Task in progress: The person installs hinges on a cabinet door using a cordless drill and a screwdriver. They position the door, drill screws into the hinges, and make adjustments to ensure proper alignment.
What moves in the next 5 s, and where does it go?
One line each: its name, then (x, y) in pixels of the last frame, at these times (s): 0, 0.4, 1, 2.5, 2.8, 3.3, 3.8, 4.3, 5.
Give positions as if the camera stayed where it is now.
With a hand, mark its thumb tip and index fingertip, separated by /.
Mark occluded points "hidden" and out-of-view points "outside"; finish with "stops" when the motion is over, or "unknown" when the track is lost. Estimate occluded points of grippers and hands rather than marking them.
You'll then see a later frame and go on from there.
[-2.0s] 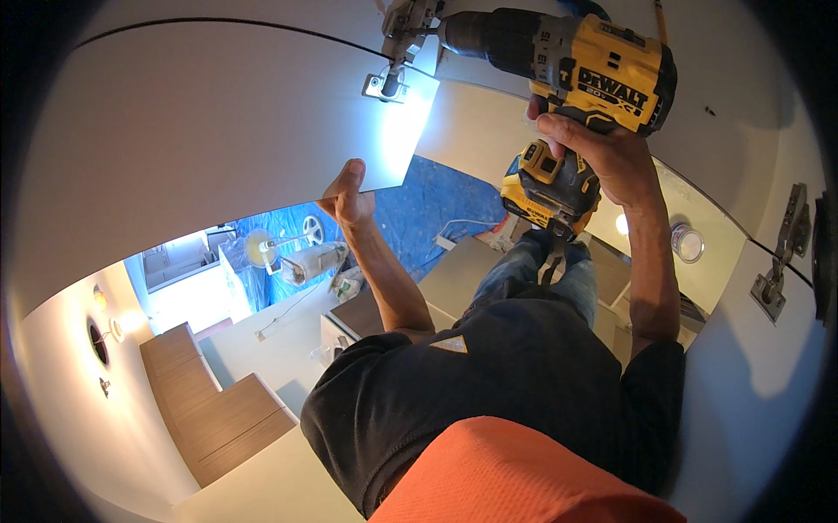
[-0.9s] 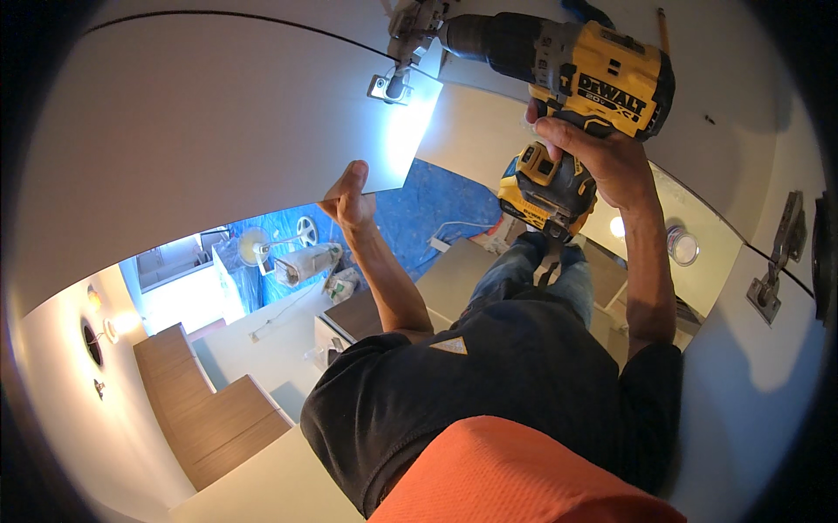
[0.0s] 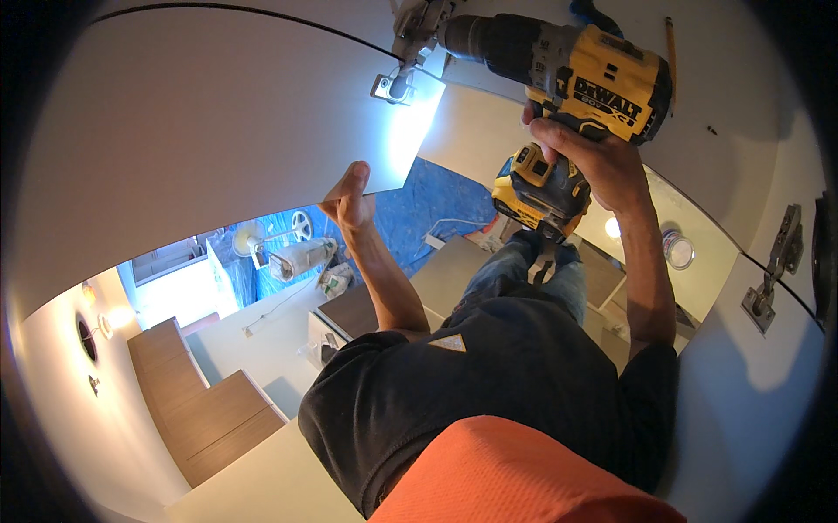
yellow and black cordless drill: (584, 102) (565, 107) (571, 99) (655, 234) (626, 222) (557, 245) (577, 183) (561, 138) (568, 132)
wood-grain cabinet door with white inner face: (236, 131) (232, 127) (227, 122) (238, 114) stops
small metal screw: hidden hidden hidden (490, 72) (521, 82) hidden hidden hidden hidden
left hand: (363, 167)/(334, 152) (364, 168)/(342, 150) (365, 164)/(346, 151) (513, 63)/(519, 56) (508, 82)/(526, 78) (443, 113)/(463, 102) (439, 69)/(460, 47) (429, 39)/(448, 18) (429, 37)/(445, 19)
right hand: (538, 137)/(532, 121) (522, 137)/(519, 119) (529, 131)/(526, 113) (618, 234)/(630, 201) (578, 234)/(582, 204) (539, 250)/(532, 230) (535, 212)/(531, 191) (522, 147)/(514, 128) (524, 133)/(522, 123)

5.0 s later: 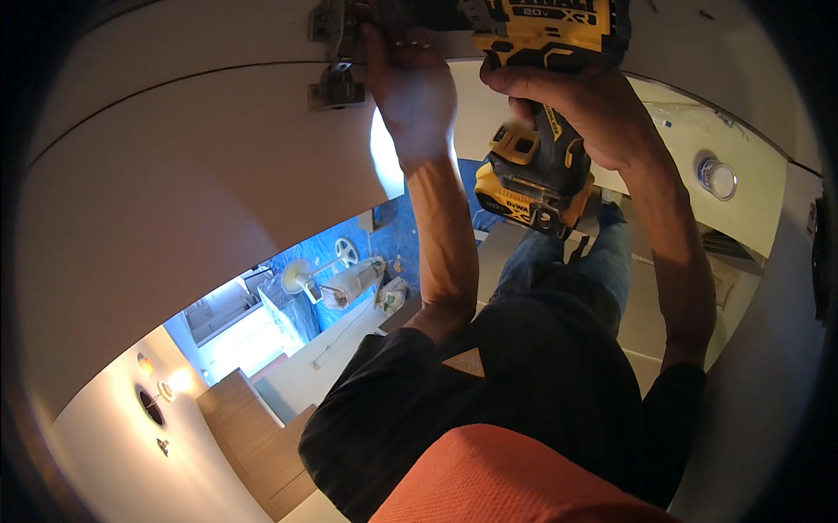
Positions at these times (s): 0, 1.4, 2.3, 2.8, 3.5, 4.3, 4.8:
yellow and black cordless drill: (547, 72) (572, 68) (741, 248) (744, 242) (740, 279) (730, 321) (766, 331)
wood-grain cabinet door with white inner face: (203, 180) (196, 176) hidden hidden hidden hidden (383, 4)
left hand: (363, 31)/(372, 7) (375, 238)/(315, 247) (533, 25)/(483, 40) outside outside outside (519, 57)/(432, 40)
right hand: (495, 91)/(492, 80) (539, 100)/(533, 61) (716, 228)/(747, 156) (718, 222)/(751, 156) unknown

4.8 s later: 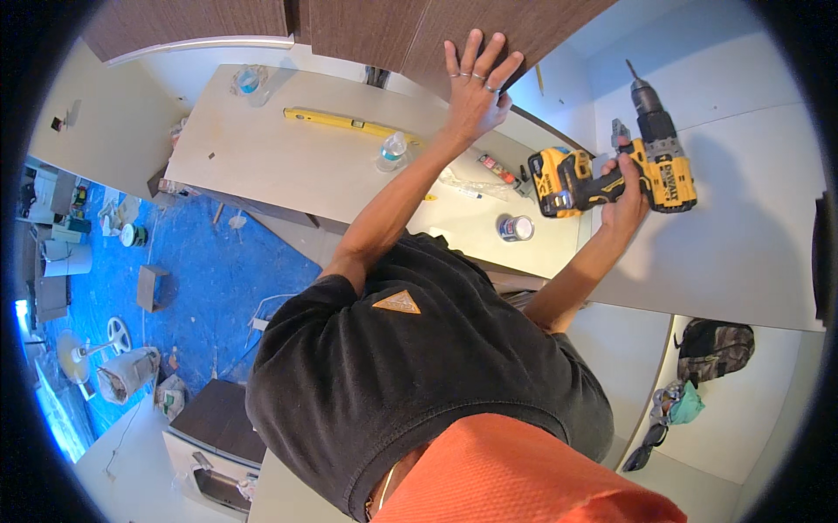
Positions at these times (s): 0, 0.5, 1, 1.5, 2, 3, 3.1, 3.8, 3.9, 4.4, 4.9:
yellow and black cordless drill: (631, 177) (643, 124) (614, 103) (625, 125) (588, 131) (542, 130) (542, 128) (535, 130) (535, 130) (535, 121) (516, 159)
wood-grain cabinet door with white inner face: (491, 33) (380, 44) outside outside outside outside outside outside outside outside outside
left hand: (501, 92)/(518, 60) (390, 113)/(367, 71) (385, 88)/(346, 67) (378, 88)/(339, 71) (380, 85)/(352, 75) (402, 76)/(378, 67) (402, 76)/(378, 66) (404, 73)/(376, 62) (409, 72)/(379, 61) (416, 76)/(372, 61) (401, 85)/(355, 62)
right hand: (622, 157)/(636, 142) (640, 103)/(650, 96) (625, 80)/(626, 75) (617, 107)/(619, 95) (575, 124)/(570, 117) (529, 134)/(526, 121) (528, 134)/(525, 121) (521, 137)/(516, 125) (521, 136)/(516, 125) (523, 124)/(514, 115) (502, 179)/(499, 157)

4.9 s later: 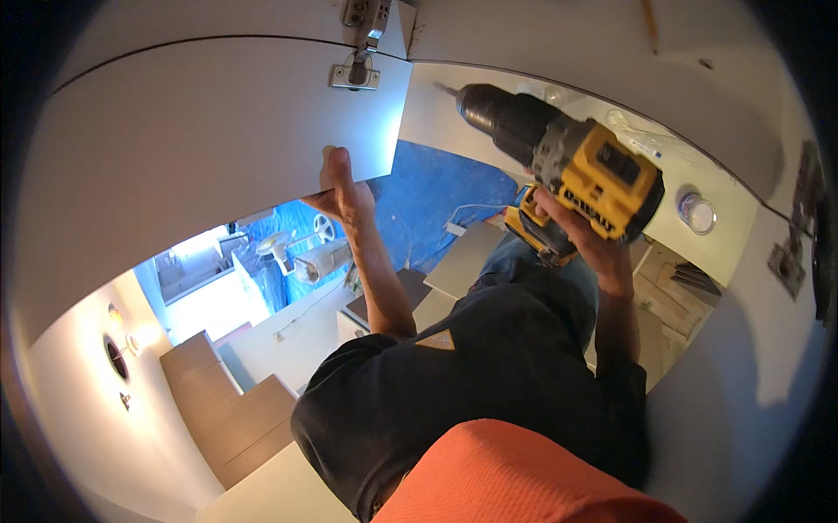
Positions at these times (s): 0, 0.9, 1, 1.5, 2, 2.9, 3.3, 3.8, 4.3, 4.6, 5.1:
yellow and black cordless drill: (576, 177) (554, 192) (553, 189) (553, 182) (559, 175) (560, 149) (556, 138) (555, 131) (557, 122) (553, 131) (555, 147)
wood-grain cabinet door with white inner face: (209, 141) (214, 175) (213, 180) (222, 175) (225, 161) (211, 144) stops
left hand: (341, 154)/(297, 152) (327, 172)/(288, 170) (325, 176)/(288, 173) (336, 175)/(323, 168) (338, 155)/(331, 153) (343, 153)/(340, 150) (344, 150)/(341, 147) (338, 150)/(340, 149) (341, 151)/(343, 148) (341, 157)/(342, 155) (335, 151)/(327, 148)
right hand: (542, 211)/(536, 179) (544, 227)/(532, 203) (544, 227)/(532, 203) (546, 224)/(532, 199) (540, 214)/(527, 186) (525, 179)/(522, 153) (527, 168)/(522, 144) (521, 160)/(517, 139) (523, 154)/(515, 133) (520, 159)/(515, 138) (518, 179)/(515, 151)

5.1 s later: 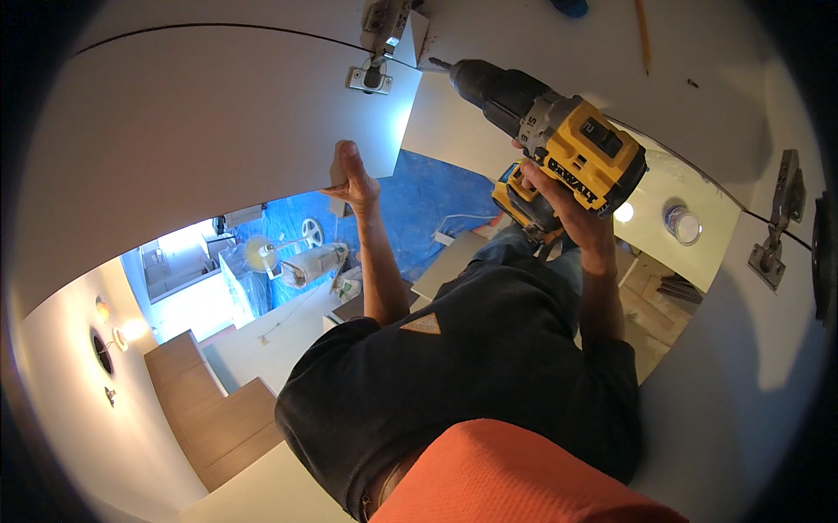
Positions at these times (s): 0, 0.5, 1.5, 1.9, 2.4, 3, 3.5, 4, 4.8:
yellow and black cordless drill: (563, 149) (564, 156) (504, 331) (522, 315) (509, 313) (494, 319) (502, 315) (516, 311) hidden
wood-grain cabinet door with white inner face: (220, 128) (199, 132) outside outside hidden hidden outside (458, 24) (429, 46)
left hand: (348, 142)/(339, 139) (342, 145)/(331, 142) (507, 126)/(357, 118) (555, 106)/(437, 51) (578, 96)/(477, 43) (591, 66)/(502, 10) (581, 42)/outside (542, 45)/(448, 11) (522, 48)/(422, 30)
right hand: (526, 178)/(525, 151) (533, 181)/(531, 158) (594, 265)/(619, 231) (599, 270)/(629, 242) (587, 268)/(624, 242) (581, 268)/(618, 241) (592, 265)/(628, 238) (687, 187)/(748, 155) unknown

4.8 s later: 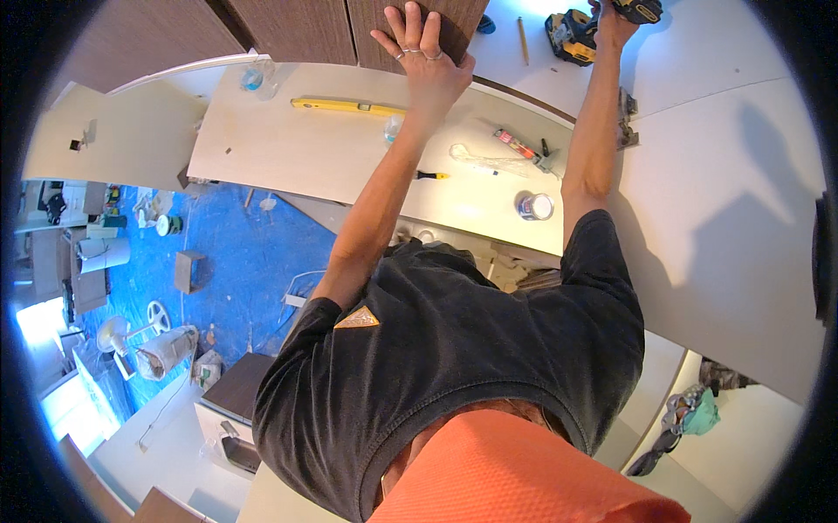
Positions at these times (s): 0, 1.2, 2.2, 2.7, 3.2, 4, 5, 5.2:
wood-grain cabinet door with white inner face: (412, 29) (241, 19) (235, 19) (237, 18) (238, 26) (268, 27) (296, 34) (300, 38)
blue and black screwdriver: (486, 25) (439, 25) (431, 14) (429, 19) (429, 17) (425, 21) (427, 21) (433, 19)
left hand: (462, 46)/(437, 10) (338, 87)/(303, 76) (331, 85)/(302, 75) (335, 88)/(318, 79) (332, 88)/(317, 80) (336, 85)/(317, 76) (339, 80)/(329, 74) (342, 80)/(328, 71)
right hand: outside (434, 31)/(431, 11) (418, 30)/(415, 12) (413, 26)/(411, 12) (419, 25)/(418, 16) (434, 18)/(437, 15) stops

